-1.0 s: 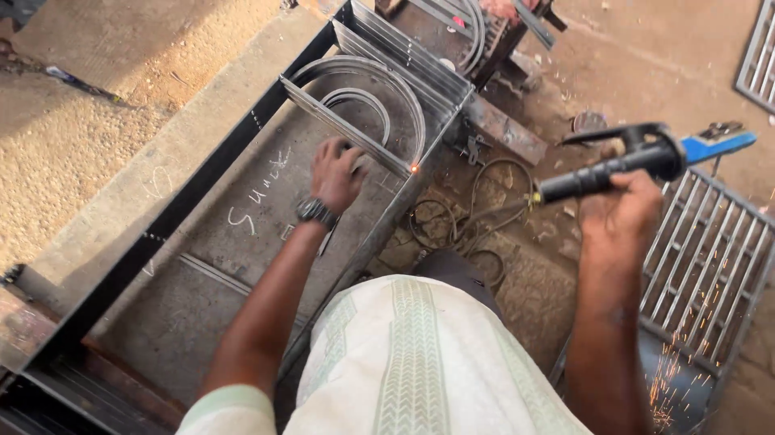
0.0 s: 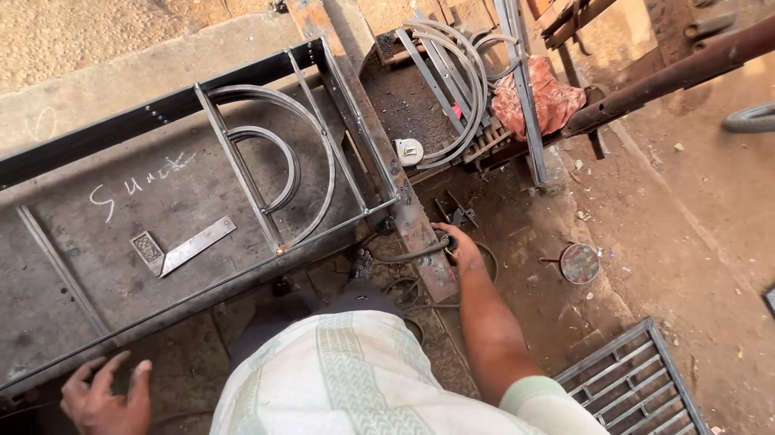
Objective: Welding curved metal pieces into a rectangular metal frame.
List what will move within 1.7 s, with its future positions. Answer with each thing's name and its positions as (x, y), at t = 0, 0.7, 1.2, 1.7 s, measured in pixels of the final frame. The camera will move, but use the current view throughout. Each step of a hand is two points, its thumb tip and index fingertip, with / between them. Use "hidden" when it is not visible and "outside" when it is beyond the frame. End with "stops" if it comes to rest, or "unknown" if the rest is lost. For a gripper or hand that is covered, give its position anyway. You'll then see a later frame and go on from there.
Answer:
large curved metal strip: (477, 70) (477, 70) (481, 39) (470, 16)
left hand: (147, 367)/(127, 363) (175, 377)/(163, 368) (168, 378)/(152, 375) (253, 258)/(241, 236)
right hand: (437, 221)/(435, 227) (434, 148)/(430, 154) (488, 124)/(482, 126) (504, 147)/(478, 138)

